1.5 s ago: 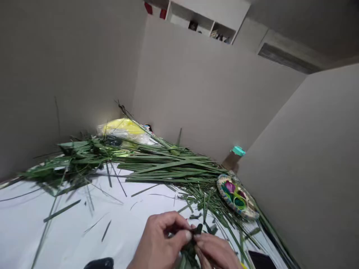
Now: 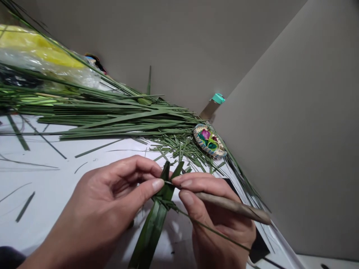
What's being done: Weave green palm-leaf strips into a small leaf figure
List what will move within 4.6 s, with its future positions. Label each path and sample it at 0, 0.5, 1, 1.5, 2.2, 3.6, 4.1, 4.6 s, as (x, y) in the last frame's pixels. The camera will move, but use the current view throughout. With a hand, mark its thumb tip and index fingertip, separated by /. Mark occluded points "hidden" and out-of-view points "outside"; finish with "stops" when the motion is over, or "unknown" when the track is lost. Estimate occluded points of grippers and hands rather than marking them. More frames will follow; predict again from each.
woven green palm-leaf figure: (159, 205) (162, 204) (162, 205) (161, 207) (151, 204) (146, 213) (144, 216) hidden
wooden-handled awl: (225, 203) (227, 200) (223, 201) (220, 202) (198, 218) (190, 223) (179, 234) (187, 194)
left hand: (162, 177)/(160, 177) (164, 180)/(156, 176) (165, 178)/(162, 179) (161, 180)/(157, 179) (157, 179)/(151, 187) (151, 185)/(149, 191) (157, 187)/(150, 186) (158, 173)/(154, 177)
right hand: (180, 187)/(185, 187) (180, 186)/(188, 187) (178, 189)/(183, 191) (178, 187)/(181, 187) (169, 192)/(161, 201) (167, 196)/(157, 204) (163, 202)/(144, 209) (162, 183)/(156, 189)

